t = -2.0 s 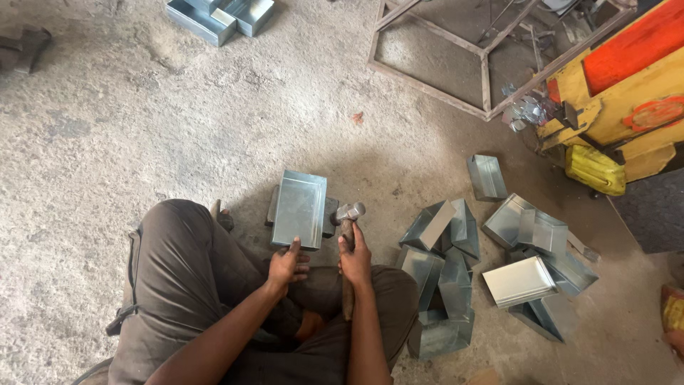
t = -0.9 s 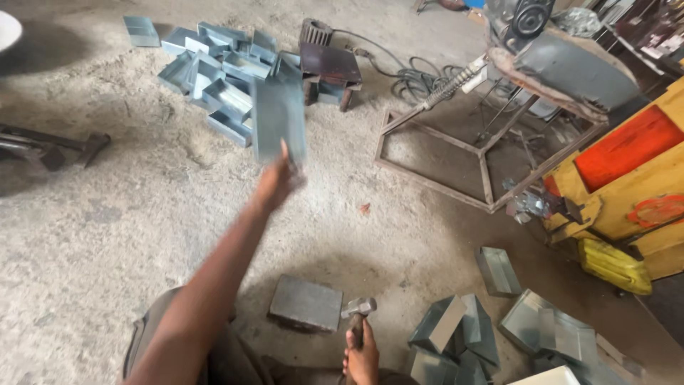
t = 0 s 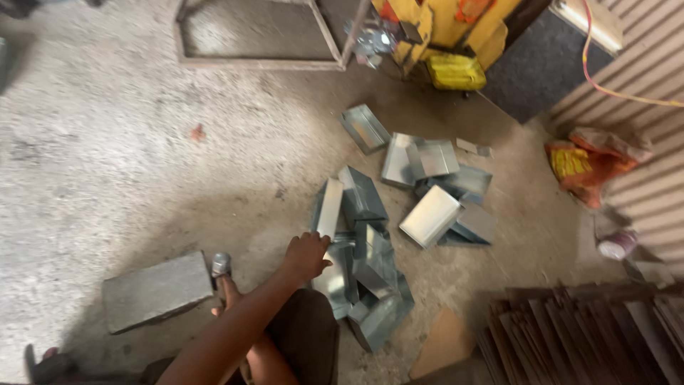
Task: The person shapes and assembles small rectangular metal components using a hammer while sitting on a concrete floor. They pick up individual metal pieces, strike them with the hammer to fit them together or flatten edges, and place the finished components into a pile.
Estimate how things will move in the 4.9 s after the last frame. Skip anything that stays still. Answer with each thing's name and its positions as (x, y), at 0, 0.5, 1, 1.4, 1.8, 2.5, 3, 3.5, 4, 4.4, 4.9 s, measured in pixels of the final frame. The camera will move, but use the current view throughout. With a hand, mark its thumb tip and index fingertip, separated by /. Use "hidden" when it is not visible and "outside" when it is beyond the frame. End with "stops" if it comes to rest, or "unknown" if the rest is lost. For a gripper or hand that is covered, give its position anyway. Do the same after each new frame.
hammer with wooden handle: (227, 289) (225, 296) (219, 304) (181, 306) (193, 309) (140, 316) (187, 288) (153, 313) (189, 306) (186, 298) (170, 316)
rectangular sheet metal tray: (335, 276) (251, 237) (137, 290) (106, 285) (104, 285) (98, 323) (102, 319) (109, 316) (113, 311) (115, 266) (105, 290)
left hand: (326, 265)/(321, 246) (218, 228)/(215, 229) (78, 310)/(77, 326) (123, 276)/(86, 245) (118, 276)/(85, 244) (106, 328)/(77, 284) (116, 320)/(95, 273) (126, 314)/(104, 273) (140, 310)/(133, 264) (147, 262)/(117, 225) (130, 280)/(108, 240)
right hand: (212, 322)/(217, 293) (213, 318)/(224, 284) (209, 316)/(218, 282) (162, 335)/(190, 285) (182, 329)/(198, 290) (138, 326)/(134, 295) (172, 313)/(197, 271) (143, 320)/(144, 284) (175, 325)/(200, 281) (168, 318)/(198, 277) (157, 332)/(171, 290)

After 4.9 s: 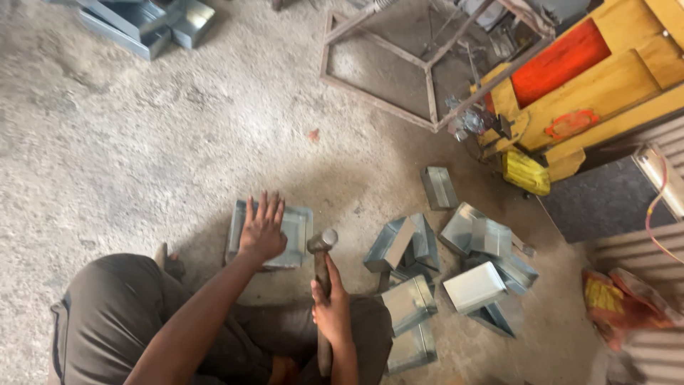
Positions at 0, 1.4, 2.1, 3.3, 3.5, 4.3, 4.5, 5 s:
hammer with wooden handle: (322, 273) (344, 262) (364, 271) (299, 262) (326, 261) (355, 263) (386, 271) (363, 255)
rectangular sheet metal tray: (271, 233) (269, 245) (278, 241) (272, 242) (274, 243) (256, 238) (268, 240) (265, 239)
left hand: (282, 234)/(281, 198) (266, 243)/(279, 221) (227, 250)/(229, 225) (226, 246)/(225, 233) (227, 250)/(225, 234) (295, 249)/(285, 216) (289, 250)/(282, 214) (284, 248)/(280, 219)
right hand: (311, 280)/(327, 254) (336, 277)/(354, 250) (344, 282)/(375, 261) (286, 268)/(307, 243) (312, 269)/(336, 250) (342, 275)/(359, 250) (367, 276)/(396, 258) (351, 269)/(372, 246)

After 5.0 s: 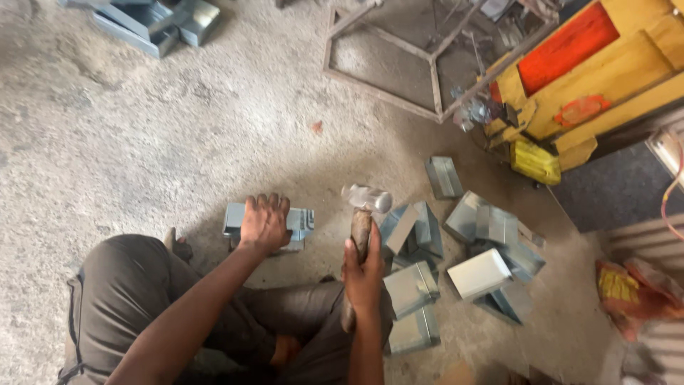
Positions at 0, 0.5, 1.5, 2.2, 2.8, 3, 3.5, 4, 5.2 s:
hammer with wooden handle: (360, 231) (350, 238) (320, 232) (309, 240) (397, 220) (384, 216) (376, 211) (322, 221) (286, 214)
left hand: (287, 231)/(281, 203) (242, 219)/(243, 187) (244, 239)/(232, 215) (241, 234)/(234, 218) (263, 215)/(260, 195) (260, 211)/(260, 197) (257, 209)/(260, 198) (259, 212)/(259, 195) (253, 234)/(248, 221)
right hand: (348, 245)/(369, 222) (339, 254)/(358, 226) (305, 249)/(331, 225) (297, 251)/(317, 232) (382, 244)/(423, 209) (353, 214)/(380, 194) (349, 225)/(383, 195) (315, 243)/(333, 209) (286, 241)/(294, 196)

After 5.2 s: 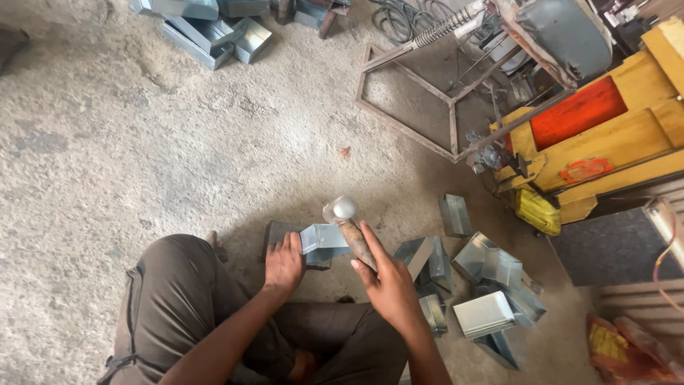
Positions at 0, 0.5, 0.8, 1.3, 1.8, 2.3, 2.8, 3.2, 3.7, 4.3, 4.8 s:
hammer with wooden handle: (354, 237) (363, 258) (404, 255) (362, 272) (424, 254) (352, 246) (339, 256) (360, 265) (370, 269) (395, 268) (369, 267)
rectangular sheet metal tray: (323, 242) (323, 241) (295, 252) (295, 250) (323, 251) (324, 249) (319, 247) (321, 249) (308, 251) (310, 251) (284, 280)
left hand: (296, 250)/(293, 236) (298, 241)/(296, 233) (301, 250)/(304, 236) (300, 245)/(301, 237) (298, 261)/(294, 237) (299, 263)/(296, 245) (295, 258)/(292, 244) (291, 258)/(291, 241) (283, 250)/(290, 239) (282, 249)/(286, 239) (265, 272)/(261, 276)
right hand: (351, 261)/(363, 222) (359, 278)/(374, 248) (390, 275)/(413, 249) (353, 285)/(367, 263) (414, 281)/(447, 243) (354, 271)/(360, 239) (336, 277)/(348, 247) (356, 286)/(373, 258) (366, 294)/(378, 263) (384, 288)/(406, 262) (359, 287)/(379, 264)

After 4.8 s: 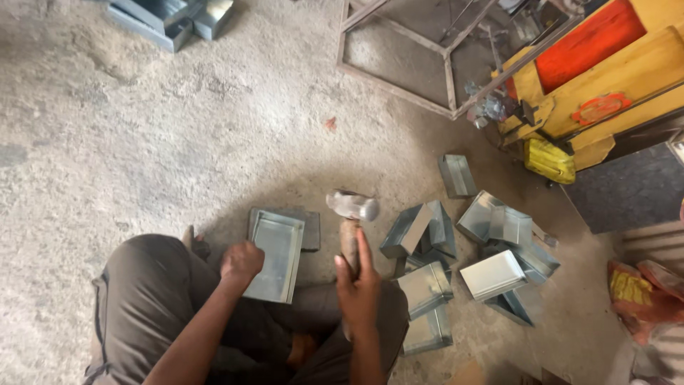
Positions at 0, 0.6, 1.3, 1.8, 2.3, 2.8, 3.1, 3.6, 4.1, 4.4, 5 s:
hammer with wooden handle: (349, 238) (314, 240) (353, 239) (329, 245) (342, 252) (319, 244) (375, 233) (365, 228) (359, 255) (384, 235) (339, 243)
rectangular sheet metal tray: (274, 257) (272, 251) (266, 224) (266, 225) (277, 224) (298, 228) (289, 224) (294, 225) (288, 218) (280, 267) (281, 242)
left hand: (253, 251)/(249, 255) (252, 246)/(247, 247) (269, 218)/(272, 211) (269, 219)/(272, 211) (238, 234)/(221, 203) (264, 234)/(254, 213) (281, 214)/(286, 198) (288, 210)/(293, 196) (265, 217)/(261, 201) (279, 254)/(292, 252) (268, 231)/(272, 225)
right hand: (340, 261)/(360, 235) (311, 262)/(321, 235) (340, 257)/(364, 228) (321, 264)/(336, 235) (333, 269)/(354, 241) (310, 264)/(329, 235) (362, 262)/(385, 229) (355, 254)/(374, 224) (349, 273)/(366, 247) (370, 260)/(399, 231) (334, 265)/(350, 237)

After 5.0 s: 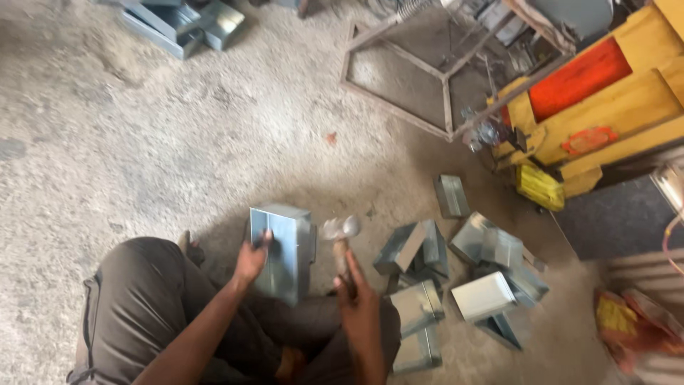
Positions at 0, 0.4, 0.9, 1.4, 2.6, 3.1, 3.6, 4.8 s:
hammer with wooden handle: (342, 255) (347, 241) (342, 229) (361, 236) (301, 225) (337, 237) (335, 249) (344, 264)
rectangular sheet metal tray: (280, 252) (288, 231) (293, 228) (264, 232) (309, 226) (285, 226) (271, 234) (271, 227)
left hand: (268, 241)/(271, 236) (258, 229)/(261, 219) (262, 237)/(259, 220) (266, 226)/(270, 214) (280, 243)/(273, 224) (271, 229)/(272, 218) (274, 225)/(276, 216) (243, 216)/(217, 210)
right hand: (336, 276)/(353, 249) (340, 261)/(357, 231) (339, 251)/(351, 222) (351, 261)/(370, 231) (305, 252)/(307, 218) (334, 261)/(346, 230) (328, 265)/(340, 247) (335, 272)/(351, 252)

